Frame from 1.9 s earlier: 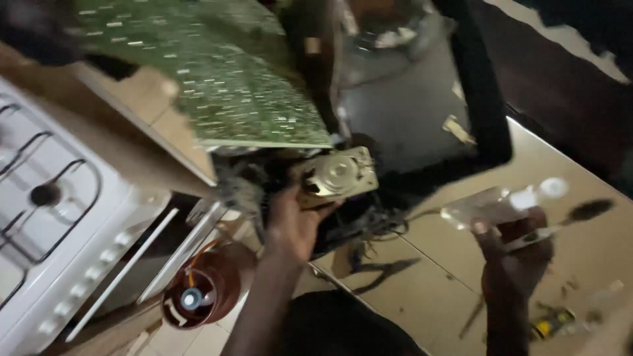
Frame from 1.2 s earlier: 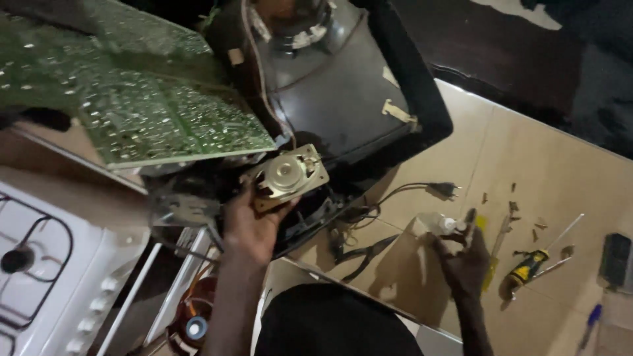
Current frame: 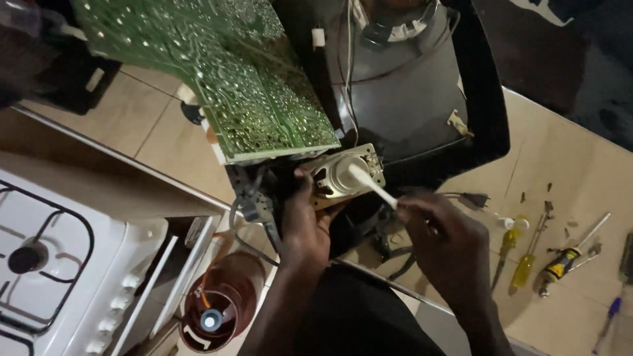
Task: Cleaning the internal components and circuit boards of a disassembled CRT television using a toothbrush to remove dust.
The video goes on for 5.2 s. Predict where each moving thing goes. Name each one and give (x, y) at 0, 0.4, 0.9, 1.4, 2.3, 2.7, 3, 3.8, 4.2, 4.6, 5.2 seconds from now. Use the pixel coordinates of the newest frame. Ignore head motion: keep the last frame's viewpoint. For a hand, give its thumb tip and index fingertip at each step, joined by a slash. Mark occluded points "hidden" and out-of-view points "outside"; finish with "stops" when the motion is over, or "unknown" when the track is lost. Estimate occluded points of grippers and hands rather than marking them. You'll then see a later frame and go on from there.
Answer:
small metal speaker: (345, 175) (345, 175) (346, 174) (342, 175) (352, 175) (375, 179) (382, 175) (374, 186) (368, 182) (368, 184) (376, 179)
white and green toothbrush: (388, 198) (383, 202) (390, 181) (404, 190) (434, 180) (404, 194) (408, 188) (412, 159) (386, 165) (407, 140) (390, 156)
left hand: (300, 175)/(321, 175) (299, 174)/(325, 175) (309, 184)/(321, 170) (301, 173)/(321, 170) (309, 174)/(321, 168) (349, 180)/(359, 158) (351, 180)/(363, 160) (347, 189)/(354, 164) (345, 187)/(352, 162) (352, 193)/(356, 167) (357, 192)/(358, 158)
right hand: (404, 216)/(405, 207) (402, 223)/(401, 208) (405, 201)/(406, 187) (420, 207)/(423, 196) (454, 196)/(455, 187) (428, 197)/(426, 189) (430, 183)/(428, 177) (437, 158)/(430, 153) (401, 163)/(400, 158) (426, 128)/(419, 129) (421, 148)/(402, 150)

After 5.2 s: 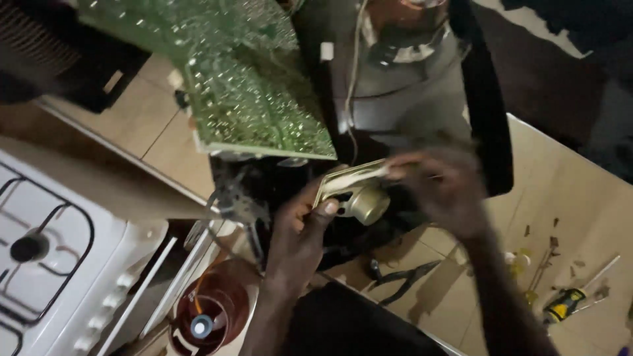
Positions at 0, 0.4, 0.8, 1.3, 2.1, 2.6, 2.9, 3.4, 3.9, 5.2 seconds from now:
small metal speaker: (358, 194) (364, 193) (360, 193) (348, 190) (333, 183) (326, 179) (331, 180) (344, 181) (354, 186) (350, 195)
white and green toothbrush: (376, 173) (378, 181) (419, 162) (396, 169) (413, 166) (397, 158) (407, 161) (450, 158) (406, 139) (414, 159)
left hand: (337, 204)/(344, 171) (338, 204)/(344, 168) (336, 208)/(346, 175) (323, 209)/(328, 175) (303, 198)/(305, 188) (292, 199)/(289, 194) (297, 193)/(300, 192) (313, 195)/(316, 177) (327, 198)/(331, 175) (345, 208)/(319, 185)
right hand: (405, 168)/(390, 168) (401, 169)/(400, 165) (440, 166)/(443, 163) (415, 171)/(411, 167) (425, 170)/(420, 167) (416, 164)/(407, 161) (422, 166)/(415, 165) (465, 172)/(466, 158) (395, 164)/(381, 154) (398, 188)/(391, 177)

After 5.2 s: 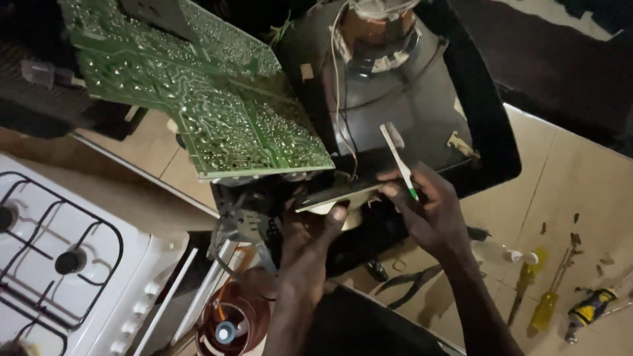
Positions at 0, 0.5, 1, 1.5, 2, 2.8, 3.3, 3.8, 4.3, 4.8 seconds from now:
small metal speaker: (343, 202) (341, 200) (337, 194) (336, 192) (345, 197) (394, 195) (409, 230) (402, 227) (392, 225) (391, 220)
white and green toothbrush: (400, 163) (425, 175) (380, 190) (382, 195) (407, 209) (491, 270) (493, 278) (475, 298) (454, 287) (461, 252)
left hand: (339, 215)/(316, 194) (331, 209)/(323, 198) (321, 202)/(315, 204) (321, 207)/(319, 193) (346, 218)/(321, 176) (371, 239)/(366, 172) (363, 239)/(413, 198) (368, 322)/(371, 300) (396, 273)/(398, 268) (392, 258)/(402, 254)
right hand: (386, 193)/(380, 182) (440, 193)/(426, 171) (405, 188)/(396, 184) (409, 196)/(395, 196) (385, 209)/(389, 166) (418, 229)/(409, 212) (435, 246)/(429, 277) (422, 262)/(396, 260) (414, 267)/(391, 275) (488, 262)/(470, 255)

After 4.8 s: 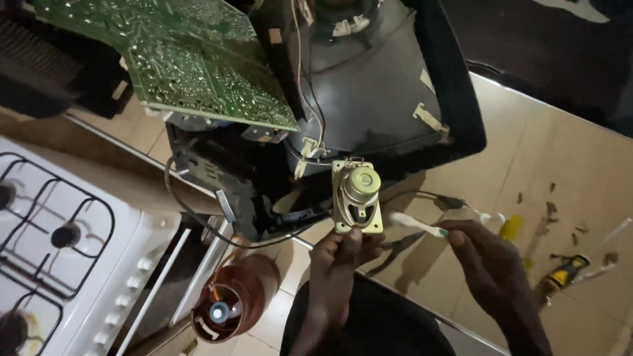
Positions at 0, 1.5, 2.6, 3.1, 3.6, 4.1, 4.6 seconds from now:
small metal speaker: (357, 196) (354, 211) (352, 206) (351, 197) (343, 195) (344, 194) (355, 191)
white and green toothbrush: (429, 229) (395, 235) (416, 225) (435, 208) (380, 240) (379, 223) (386, 268)
left hand: (356, 232)/(369, 231) (354, 248)/(368, 248) (333, 236)/(361, 229) (342, 230)/(354, 212) (343, 235)/(353, 230) (347, 231)/(354, 226) (353, 229)/(364, 226)
right hand: (454, 237)/(439, 233) (430, 251)/(419, 234) (449, 232)/(437, 221) (459, 241)/(446, 219) (396, 293)/(382, 248) (388, 267)/(389, 216) (402, 316)/(395, 277)

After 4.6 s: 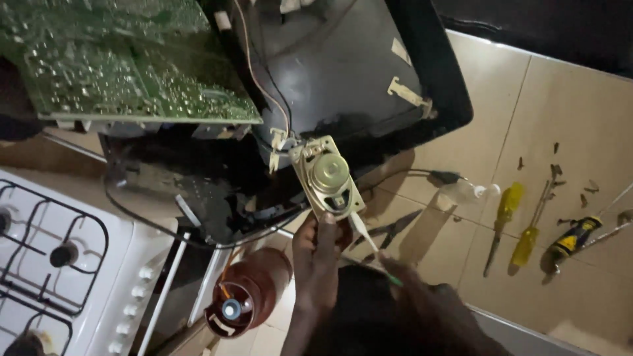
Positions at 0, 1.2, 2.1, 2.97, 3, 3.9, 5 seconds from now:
small metal speaker: (327, 178) (322, 189) (322, 192) (333, 191) (335, 193) (339, 196) (348, 198)
white and green toothbrush: (377, 252) (343, 166) (350, 165) (349, 146) (351, 148) (353, 147) (400, 142)
left hand: (327, 219)/(343, 214) (326, 231)/(332, 212) (324, 229)/(330, 207) (328, 234)/(333, 207) (332, 234)/(338, 204) (328, 232)/(350, 218) (341, 236)/(349, 223)
right hand: (396, 300)/(387, 260) (367, 198)/(353, 171) (383, 185)/(361, 165) (387, 137)/(365, 133) (387, 136)/(368, 133) (382, 138)/(362, 134) (435, 140)/(422, 133)

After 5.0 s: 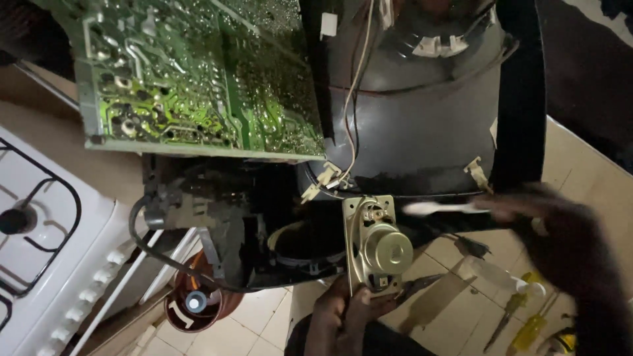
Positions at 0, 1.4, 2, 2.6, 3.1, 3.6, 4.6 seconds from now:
white and green toothbrush: (457, 208) (392, 226) (385, 211) (436, 207) (443, 199) (435, 202) (404, 201)
right hand: (500, 222)/(486, 208) (438, 225)/(409, 214) (439, 193)/(402, 198) (498, 206)/(467, 196) (485, 205)/(467, 193) (475, 210)/(461, 203) (441, 216)/(430, 194)

